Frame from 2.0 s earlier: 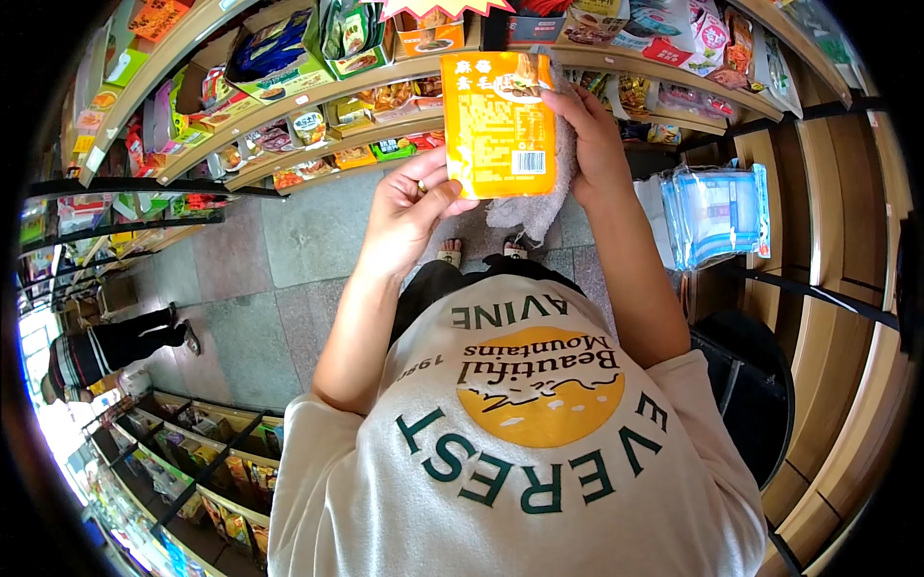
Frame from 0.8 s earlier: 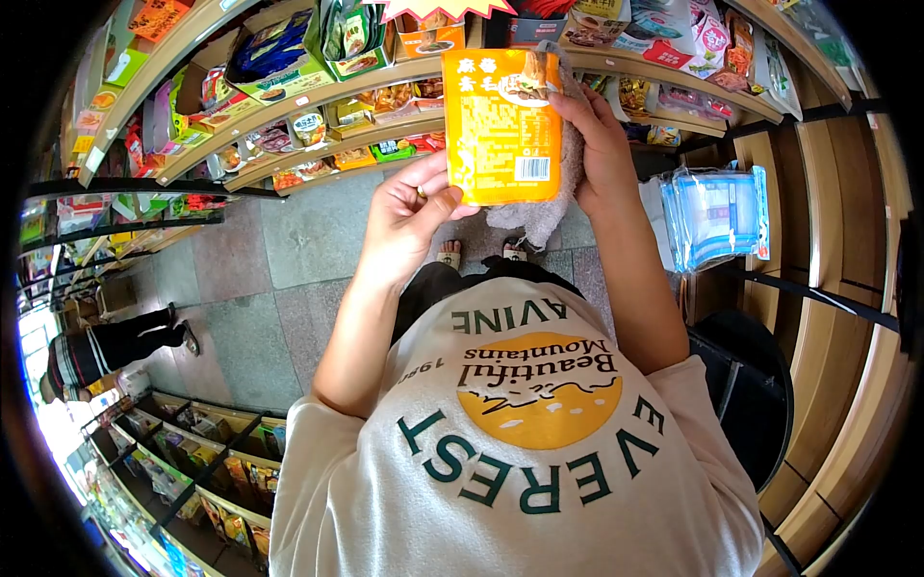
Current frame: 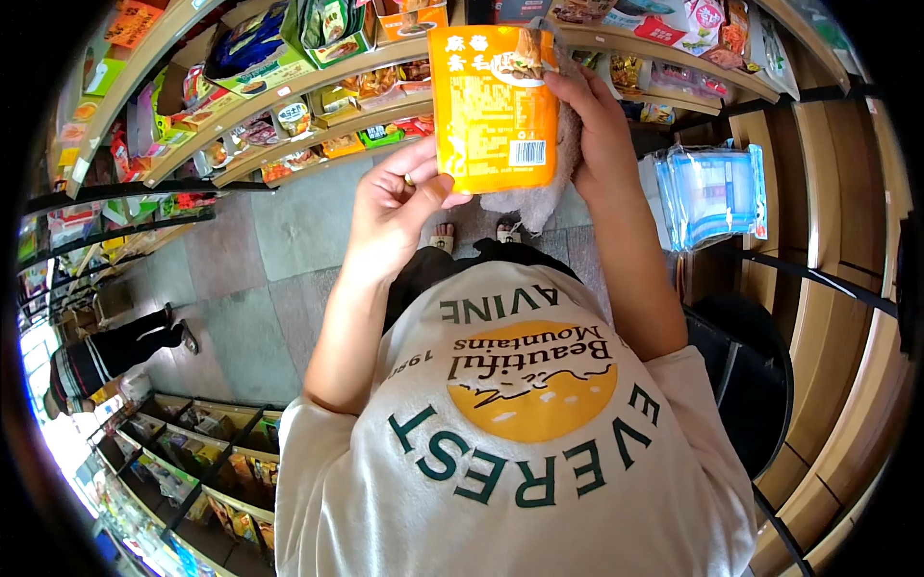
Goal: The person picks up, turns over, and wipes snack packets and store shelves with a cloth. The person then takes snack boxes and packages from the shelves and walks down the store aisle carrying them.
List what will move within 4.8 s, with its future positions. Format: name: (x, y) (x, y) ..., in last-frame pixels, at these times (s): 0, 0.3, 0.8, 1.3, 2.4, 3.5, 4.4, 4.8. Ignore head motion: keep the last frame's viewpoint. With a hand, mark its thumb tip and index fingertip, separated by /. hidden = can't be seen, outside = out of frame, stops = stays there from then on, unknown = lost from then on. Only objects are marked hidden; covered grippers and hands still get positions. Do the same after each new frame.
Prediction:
orange snack packet: (494, 110) (498, 108) (499, 110) (497, 109) (440, 114) hidden hidden hidden
gray cleaning cloth: (540, 199) (541, 201) (539, 201) (537, 200) (503, 162) (612, 205) (611, 163) (634, 194)

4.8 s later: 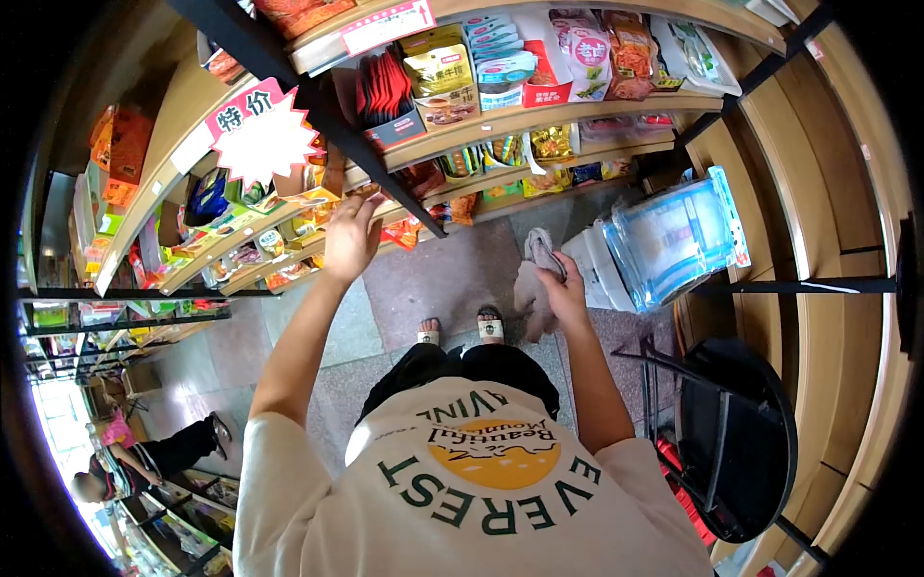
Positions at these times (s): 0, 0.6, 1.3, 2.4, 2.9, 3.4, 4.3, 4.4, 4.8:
gray cleaning cloth: (537, 281) (529, 243) (547, 263) (592, 290) (581, 287) (598, 321) (590, 316) stops
left hand: (374, 218)/(371, 202) (525, 277)/(523, 241) (336, 228)/(324, 196) (321, 190)/(308, 190) (400, 155)/(398, 121) (391, 126)/(387, 123) (368, 94)/(364, 92) stops
right hand: (537, 270)/(549, 253) (533, 257)/(536, 239) (566, 251)/(574, 241) (613, 279)/(619, 271) (603, 278)/(610, 268) (623, 305)/(628, 296) (615, 300)/(619, 292) stops

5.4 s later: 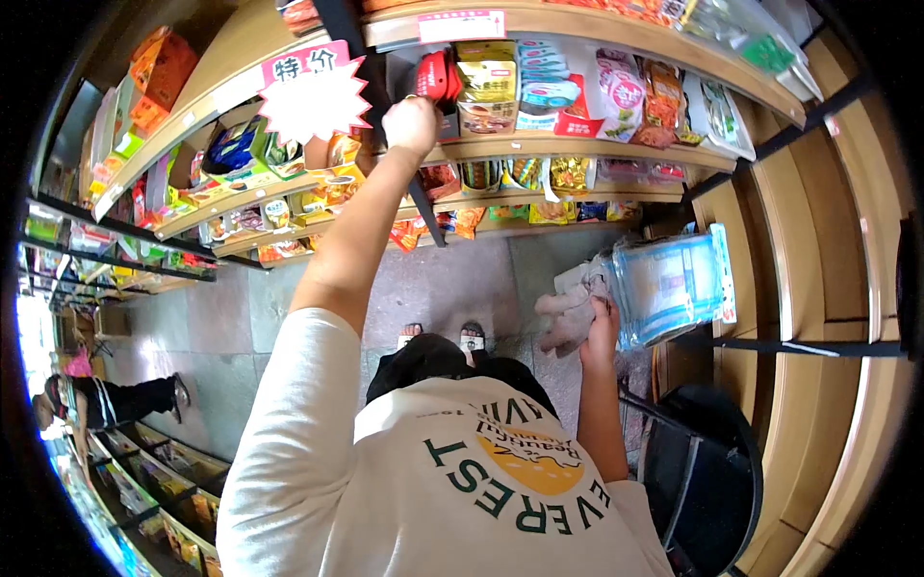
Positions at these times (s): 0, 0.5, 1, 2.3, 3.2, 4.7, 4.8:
gray cleaning cloth: (572, 314) (560, 258) (511, 261) (570, 185) (577, 326) (576, 335) (575, 334)
red and silver snack packet: hidden (462, 89) (513, 174) (528, 176) (564, 230) (563, 239) (562, 239)
left hand: (439, 111)/(423, 115) (448, 110)/(445, 105) (473, 164)/(490, 157) (524, 179)/(576, 189) (525, 163)/(566, 177) (530, 215)/(542, 195) (530, 215)/(542, 194)
right hand: (593, 298)/(599, 286) (580, 254)/(602, 236) (530, 248)/(541, 238) (555, 222)/(573, 187) (594, 264)/(604, 225) (593, 271)/(605, 235) (593, 272)/(604, 233)

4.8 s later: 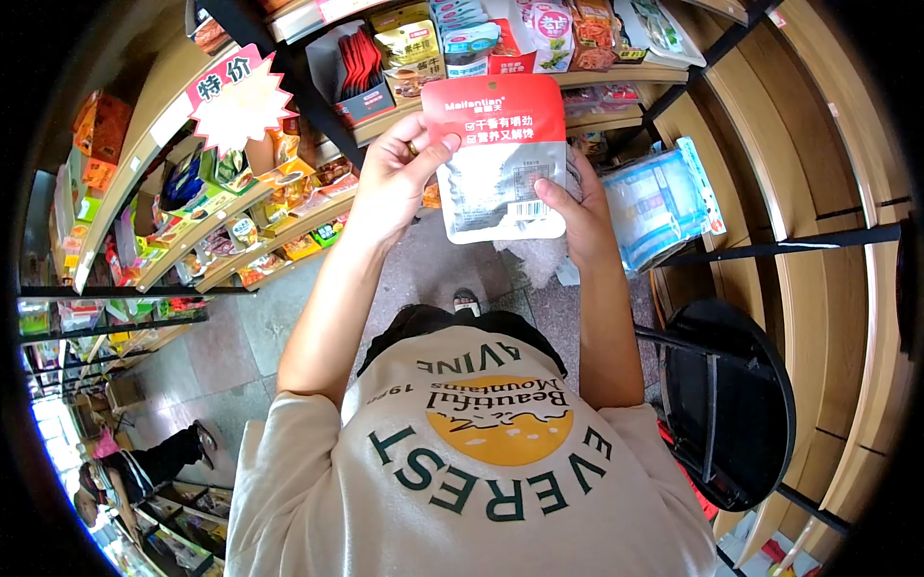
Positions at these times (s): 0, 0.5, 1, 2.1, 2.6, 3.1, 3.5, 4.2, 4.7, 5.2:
red and silver snack packet: (497, 159) (489, 160) (486, 160) (486, 161) (486, 162) (485, 166) (485, 171) stops
left hand: (453, 141)/(462, 119) (446, 141)/(454, 118) (445, 144)/(452, 121) (441, 140)/(448, 136) (440, 143)/(451, 133) (439, 149)/(448, 139) stops
right hand: (539, 185)/(544, 147) (529, 183)/(537, 146) (527, 184)/(534, 151) stops

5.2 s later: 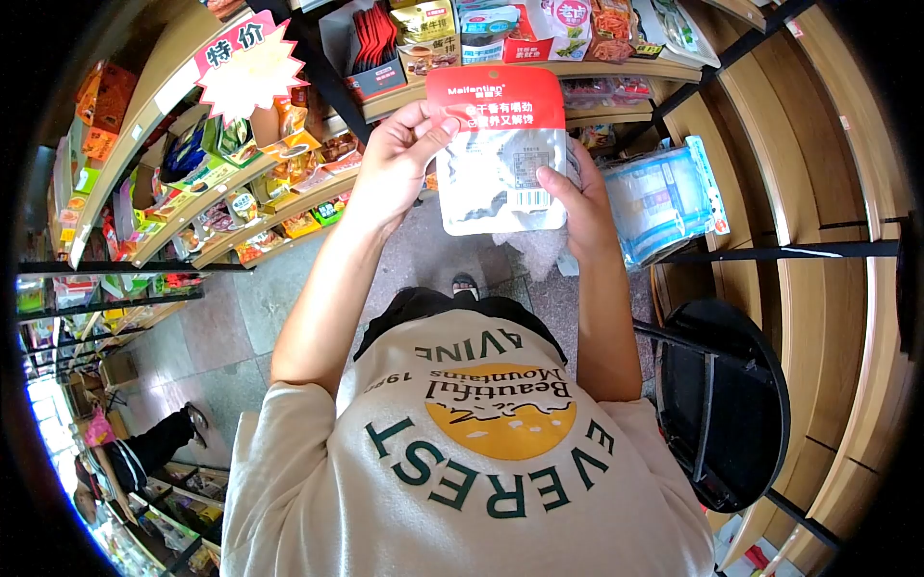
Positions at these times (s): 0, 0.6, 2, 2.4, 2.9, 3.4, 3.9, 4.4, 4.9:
gray cleaning cloth: (542, 246) (541, 245) (538, 241) (538, 239) (528, 204) (449, 85) (407, 81) (410, 66) (434, 74)
red and silver snack packet: (500, 150) (500, 148) (494, 145) (497, 145) (458, 156) (326, 229) (315, 220) (308, 206) (316, 209)
gray display box of red packets: (370, 49) (370, 49) (370, 49) (370, 49) (370, 49) (368, 36) (366, 31) (360, 26) (361, 21)
left hand: (455, 123)/(467, 110) (457, 123)/(466, 111) (443, 116)/(459, 114) (445, 113)/(462, 116) (449, 185)/(447, 170) (329, 260)/(324, 248) (318, 254)/(314, 241) (308, 235)/(305, 225) (316, 239)/(317, 229)

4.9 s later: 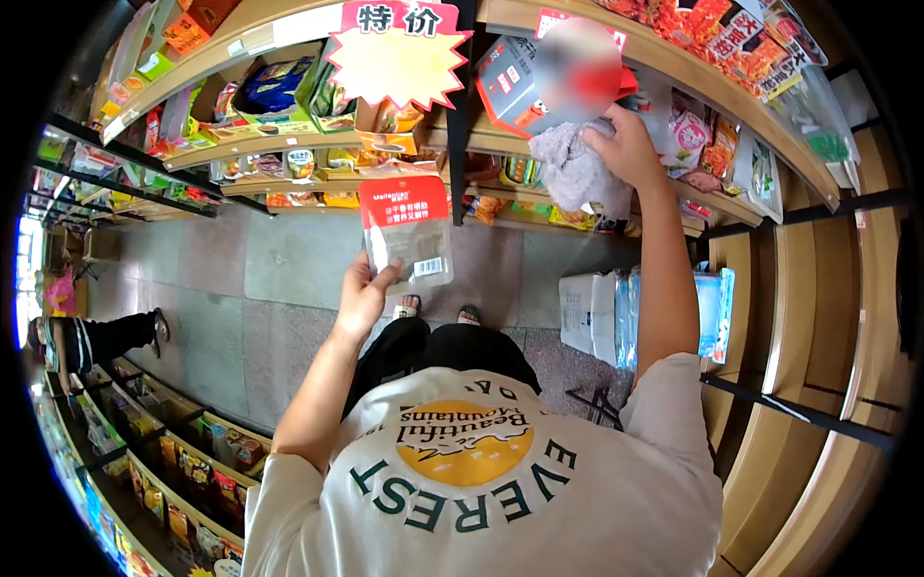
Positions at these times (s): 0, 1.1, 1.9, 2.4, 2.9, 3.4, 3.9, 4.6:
gray cleaning cloth: (577, 167) (502, 290) (526, 297) (473, 303) (345, 324) (191, 360) (136, 371) (86, 348)
red and silver snack packet: (407, 232) (470, 194) hidden hidden hidden hidden hidden hidden
gray display box of red packets: (546, 84) (491, 207) (538, 217) (472, 224) (287, 265) (136, 332) (103, 367) (70, 360)
orange display box of snack packets: (390, 125) (390, 125) (397, 113) (378, 223) (256, 323) (159, 356) (131, 398) (93, 388)
left hand: (398, 264)/(399, 251) (473, 226)/(453, 199) (407, 148)/(406, 123) (417, 293)/(431, 272) (323, 339)/(320, 324) (190, 358)/(187, 357) (141, 376)/(141, 385) (97, 366)/(97, 373)
right hand: (584, 132)/(583, 106) (513, 286)/(512, 265) (539, 293)/(542, 273) (487, 300)/(483, 284) (354, 320)/(347, 313) (191, 351)/(182, 345) (134, 363)/(129, 362) (87, 340)/(81, 343)

